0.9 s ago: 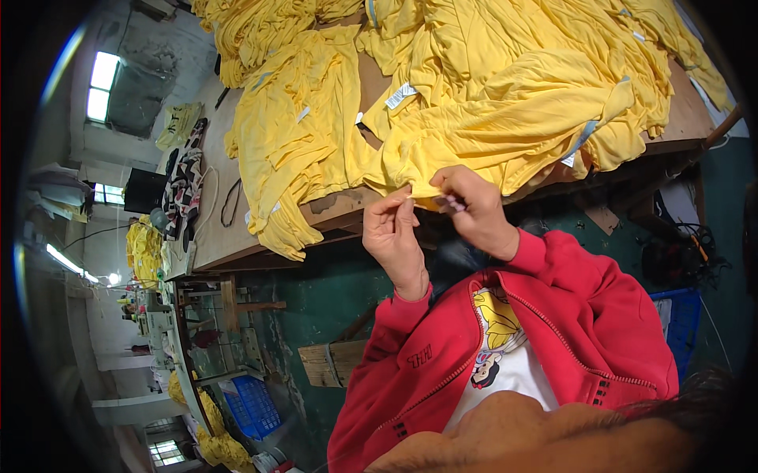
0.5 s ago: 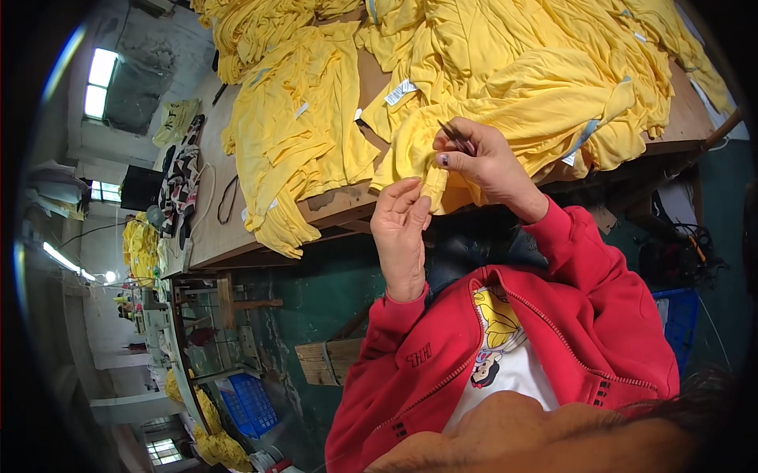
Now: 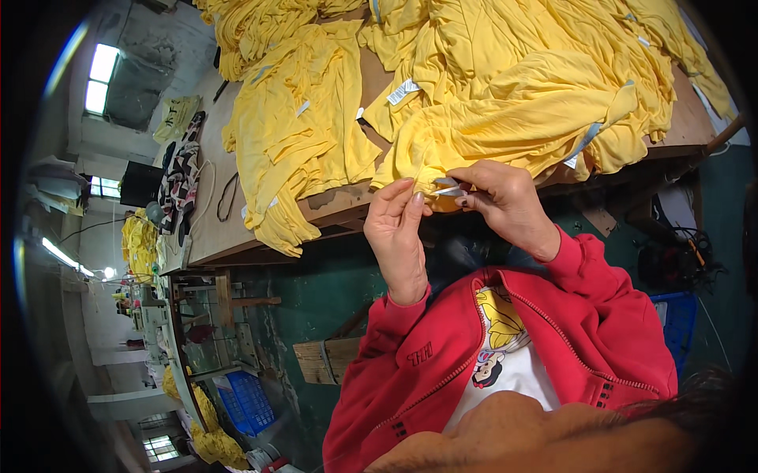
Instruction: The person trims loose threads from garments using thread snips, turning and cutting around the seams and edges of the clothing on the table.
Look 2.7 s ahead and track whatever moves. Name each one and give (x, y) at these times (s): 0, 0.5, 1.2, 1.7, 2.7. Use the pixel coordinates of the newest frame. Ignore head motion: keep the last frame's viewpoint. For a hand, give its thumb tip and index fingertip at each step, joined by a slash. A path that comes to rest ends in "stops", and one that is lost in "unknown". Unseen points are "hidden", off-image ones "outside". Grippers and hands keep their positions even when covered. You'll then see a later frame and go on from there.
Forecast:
left hand: (419, 195)/(408, 180) (424, 197)/(415, 185) (427, 196)/(419, 183) (424, 197)/(417, 183) (434, 196)/(428, 182)

